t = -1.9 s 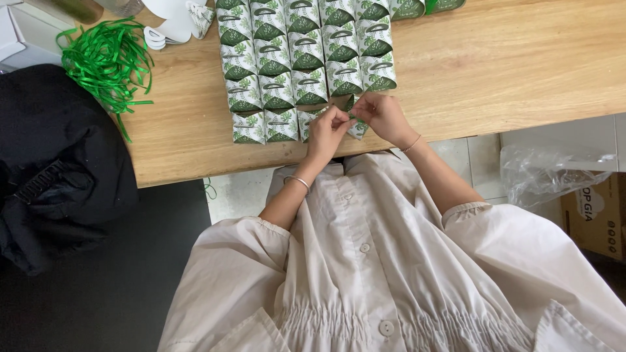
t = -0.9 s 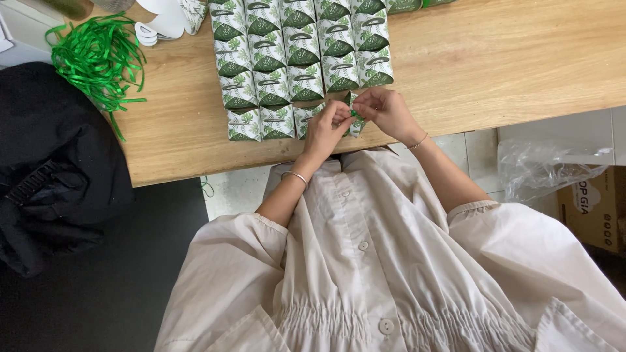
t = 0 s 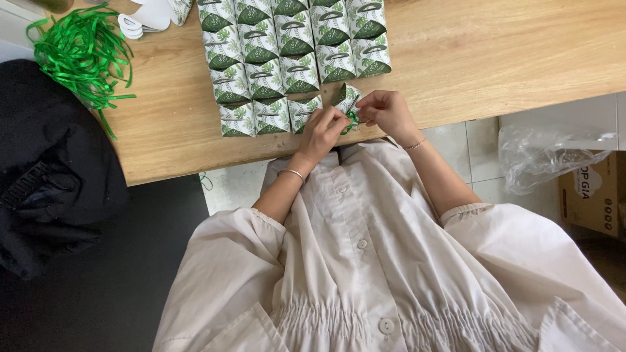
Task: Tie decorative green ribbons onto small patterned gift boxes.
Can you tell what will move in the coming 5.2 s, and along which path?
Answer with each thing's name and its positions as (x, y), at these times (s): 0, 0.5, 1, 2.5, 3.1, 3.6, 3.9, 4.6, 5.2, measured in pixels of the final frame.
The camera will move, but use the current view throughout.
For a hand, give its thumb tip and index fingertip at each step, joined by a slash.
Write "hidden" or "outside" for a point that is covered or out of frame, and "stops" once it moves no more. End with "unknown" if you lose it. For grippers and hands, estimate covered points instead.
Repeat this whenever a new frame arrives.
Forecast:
right hand: (364, 110)/(359, 106) (355, 115)/(354, 122) (355, 121)/(352, 123) (361, 115)/(361, 112) (360, 108)/(365, 104) (364, 101)/(359, 109) (366, 114)/(359, 109) (366, 104)/(362, 107) (360, 108)/(357, 107)

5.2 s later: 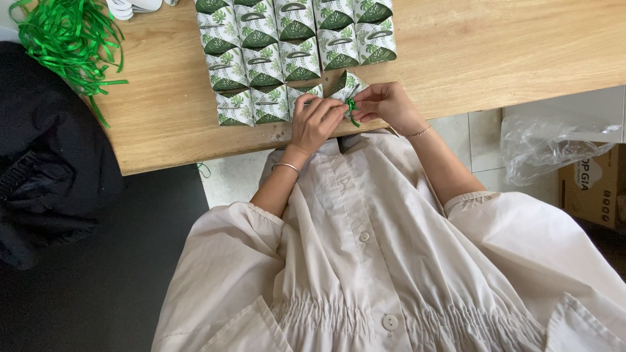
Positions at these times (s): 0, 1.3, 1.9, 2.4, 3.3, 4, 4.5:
left hand: (341, 112)/(344, 109) (344, 104)/(341, 101) (341, 104)/(337, 103) (338, 108)/(334, 105) (338, 112)/(333, 113) (359, 113)/(341, 119) (335, 99)/(332, 92)
right hand: (359, 102)/(356, 101) (354, 100)/(353, 100) (361, 92)/(361, 92) (369, 87)/(369, 88) (376, 88)/(376, 89) (364, 94)/(365, 88) (369, 94)/(371, 83)

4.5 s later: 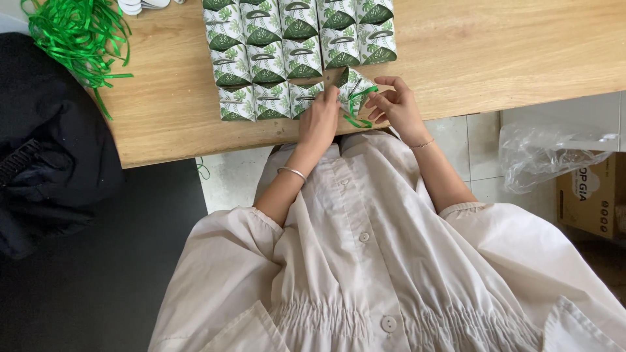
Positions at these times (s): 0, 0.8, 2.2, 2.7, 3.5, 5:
left hand: (338, 99)/(335, 92) (301, 159)/(292, 155) (330, 107)/(331, 103) (343, 99)/(340, 97) (339, 100)/(347, 105) (345, 109)/(346, 103)
right hand: (372, 94)/(375, 83) (353, 123)/(365, 97) (371, 98)/(371, 104) (377, 111)/(376, 109) (377, 110)/(372, 112) (357, 103)/(352, 96)

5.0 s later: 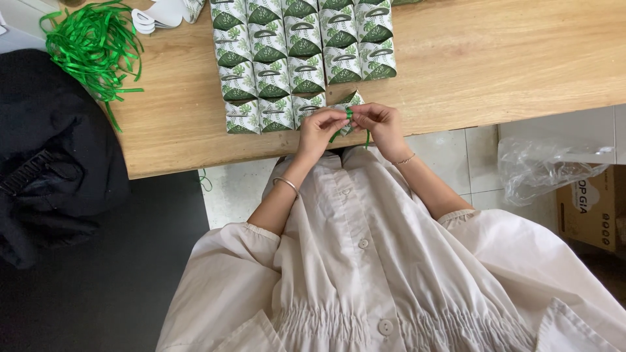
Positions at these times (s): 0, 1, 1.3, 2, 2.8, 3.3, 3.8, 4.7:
left hand: (345, 122)/(346, 116) (348, 122)/(341, 118) (345, 121)/(339, 118) (348, 124)/(343, 124) (351, 126)/(350, 108) (345, 114)/(342, 112) (345, 114)/(342, 104) (328, 118)/(326, 119)

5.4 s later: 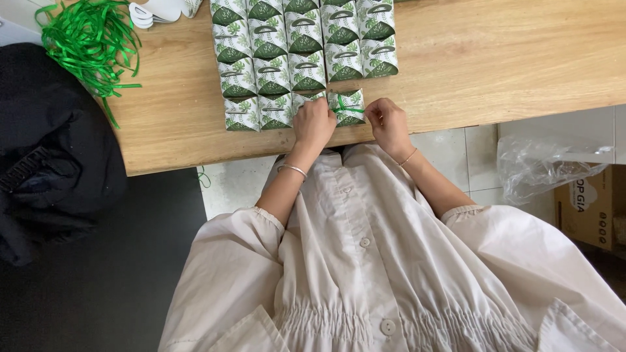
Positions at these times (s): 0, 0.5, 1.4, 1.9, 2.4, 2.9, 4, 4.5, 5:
green and white leaf-patterned gift box: (346, 108) (347, 107) (345, 105) (346, 105) (345, 106) (346, 103) (351, 5) (356, 8) outside
green satin ribbon: (343, 109) (347, 104) (346, 107) (348, 107) (350, 108) (344, 103) outside stops
left hand: (329, 110)/(324, 111) (326, 105)/(323, 105) (335, 115)/(328, 116) (331, 117)/(326, 116) (335, 117)/(330, 117) (347, 110)/(341, 98) outside outside outside
right hand: (369, 113)/(370, 111) (373, 108)/(376, 108) (368, 128)/(356, 123) (373, 91)/(376, 93) (361, 109)/(364, 108) (349, 92)/(348, 87) outside outside outside

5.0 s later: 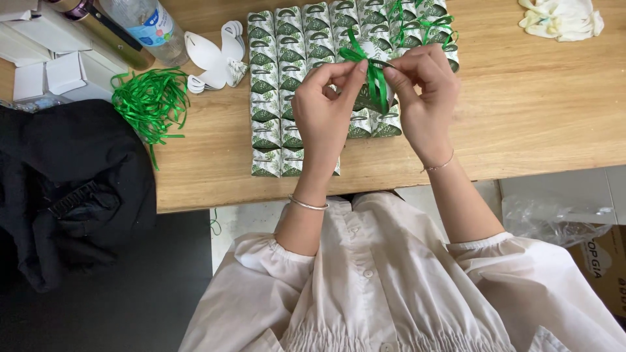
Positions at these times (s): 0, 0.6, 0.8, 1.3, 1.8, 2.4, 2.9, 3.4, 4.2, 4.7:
green and white leaf-patterned gift box: (373, 83) (374, 99) (373, 100) (380, 82) (401, 77) (427, 84) (415, 94) (418, 87) stops
green satin ribbon: (371, 65) (378, 68) (381, 63) (385, 43) (406, 44) (431, 72) (416, 86) stops
green and white leaf-patterned gift box: (331, 163) (331, 163) (331, 163) (331, 163) (331, 163) (331, 163) (331, 163) (330, 154) (343, 150) (346, 154)
left hand: (367, 68)/(357, 69) (361, 73)/(354, 71) (353, 59)/(346, 60) (363, 22)/(352, 5) (317, 38)/(313, 12) (274, 189)/(276, 185) (290, 193)/(292, 189) (319, 174)/(317, 150) (330, 144)/(321, 125) (170, 124)/(164, 113)
right hand: (386, 70)/(391, 69) (394, 70)/(399, 70) (396, 65)/(402, 67) (406, 47)/(409, 49) (430, 44)/(433, 40) (447, 67)/(441, 65) (427, 87)/(424, 83) (455, 101)/(456, 81) (370, 167)/(363, 162) (374, 167)/(368, 162)

